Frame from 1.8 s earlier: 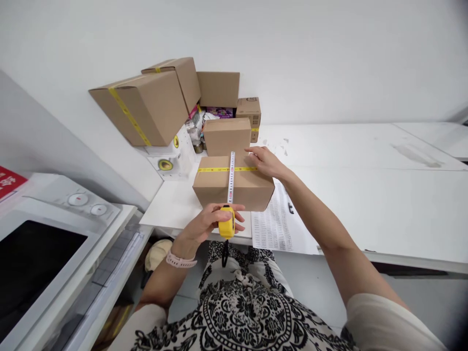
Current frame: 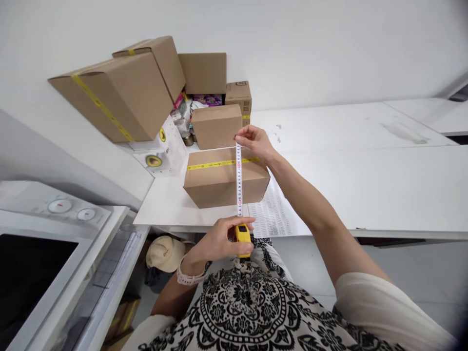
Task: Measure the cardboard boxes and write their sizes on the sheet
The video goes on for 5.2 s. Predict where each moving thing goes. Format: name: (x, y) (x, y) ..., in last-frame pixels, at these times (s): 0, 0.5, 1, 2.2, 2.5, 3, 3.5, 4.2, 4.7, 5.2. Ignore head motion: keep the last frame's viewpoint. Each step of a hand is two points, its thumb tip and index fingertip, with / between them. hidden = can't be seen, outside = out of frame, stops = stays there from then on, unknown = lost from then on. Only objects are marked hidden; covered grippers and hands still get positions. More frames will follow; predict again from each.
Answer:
yellow tape measure: (244, 241) (257, 229) (250, 197) (246, 190) stops
pen with black cap: (284, 194) (284, 194) (283, 180) (300, 165) stops
left hand: (254, 248)/(256, 222) (264, 242)/(253, 200) (253, 204)/(258, 191) (285, 196)/(283, 186) stops
right hand: (234, 136)/(238, 136) (275, 207)/(272, 203) (281, 180)/(277, 176) (282, 170)/(285, 173) (283, 174)/(289, 176) stops

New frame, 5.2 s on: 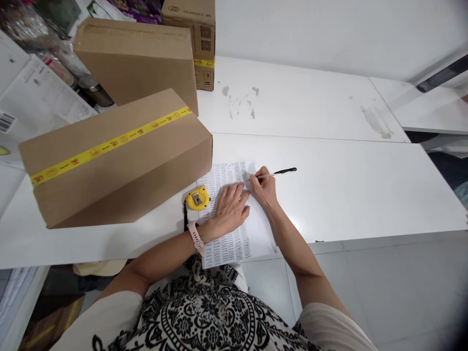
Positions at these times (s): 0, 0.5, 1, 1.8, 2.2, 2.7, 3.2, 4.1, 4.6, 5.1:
cardboard box with yellow tape stripe: (120, 158) (120, 158) (120, 158) (120, 158) (120, 158) (120, 158) (120, 158) (120, 158) (120, 168) (157, 221)
yellow tape measure: (197, 198) (197, 198) (197, 198) (197, 198) (197, 198) (201, 197) (208, 229) (78, 253) (94, 229) (49, 237)
pen with black cap: (273, 174) (273, 174) (274, 173) (275, 173) (269, 182) (254, 184) stops
left hand: (248, 205)/(248, 192) (248, 205)/(249, 192) (248, 205)/(248, 192) (248, 205)/(248, 192) (247, 204)/(249, 193) (207, 212)/(210, 199) (213, 245)/(209, 216) (75, 287)/(54, 239) (88, 261)/(90, 224) (18, 273)/(54, 250)
right hand: (251, 176)/(257, 180) (252, 176)/(257, 180) (253, 176)/(258, 180) (253, 177)/(259, 180) (258, 171)/(254, 169) (264, 171)/(256, 160) (227, 223)/(220, 220) (248, 168)/(248, 172) (202, 152)/(208, 159) (225, 178)/(239, 189)

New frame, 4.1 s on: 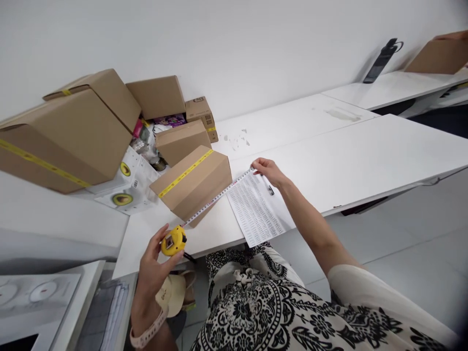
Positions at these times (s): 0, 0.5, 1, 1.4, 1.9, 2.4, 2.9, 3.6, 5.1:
cardboard box with yellow tape stripe: (192, 185) (189, 185) (213, 202) stops
yellow tape measure: (173, 241) (177, 228) (167, 222) (163, 210) (152, 227) (154, 220) (161, 217) (210, 260) (237, 225)
left hand: (181, 248)/(166, 226) (183, 236)/(177, 222) (168, 224)/(173, 222) (162, 208)/(168, 206) (146, 227)/(153, 224) (149, 218)/(155, 218) (157, 216)/(162, 217) (217, 280)/(225, 246) (242, 224)/(228, 208)
right hand: (251, 163)/(254, 168) (226, 165)/(229, 171) (241, 171)/(251, 176) (240, 172)/(247, 175) (239, 173)/(247, 175) (239, 174)/(247, 175) (239, 173)/(248, 176) (226, 146)/(236, 154) (203, 173)/(213, 170)

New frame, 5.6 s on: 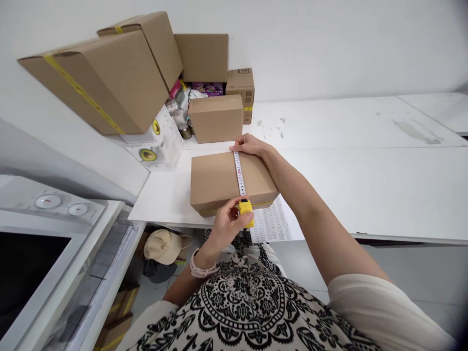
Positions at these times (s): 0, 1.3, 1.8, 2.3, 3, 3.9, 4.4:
yellow tape measure: (245, 212) (211, 226) (225, 214) (229, 218) (230, 220) (248, 260) (251, 253)
left hand: (253, 211)/(250, 198) (208, 228)/(216, 203) (224, 210)/(234, 204) (229, 214)/(238, 205) (230, 216)/(237, 205) (252, 288)/(263, 244) (252, 279)/(250, 218)
right hand: (227, 150)/(237, 150) (282, 167)/(281, 156) (255, 156)/(249, 154) (236, 153)/(228, 149) (237, 153)/(229, 150) (272, 193)/(262, 186) (255, 223)/(246, 220)

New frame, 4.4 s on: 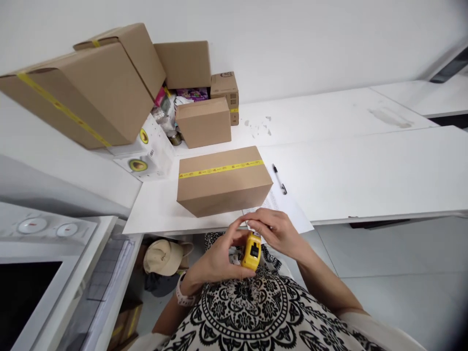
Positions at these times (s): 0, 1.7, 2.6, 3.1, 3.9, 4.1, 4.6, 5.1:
yellow tape measure: (252, 252) hidden (184, 194) stops
pen with black cap: (279, 178) (287, 171) (292, 164) (286, 153) (292, 167) (295, 165) (291, 164) (290, 165)
left hand: (256, 277)/(247, 217) (176, 187)/(169, 178) (266, 179)/(265, 166) (274, 192)/(269, 172) (274, 193)/(270, 172) (274, 193)/(271, 173) (270, 188)/(271, 182) (270, 187)/(271, 182)
right hand: (252, 221)/(242, 219) (289, 181)/(288, 180) (292, 176)/(291, 168) (280, 162)/(287, 162) (276, 167)/(279, 168) (277, 168)/(281, 170) (275, 173)/(280, 176) (273, 174)/(279, 177)

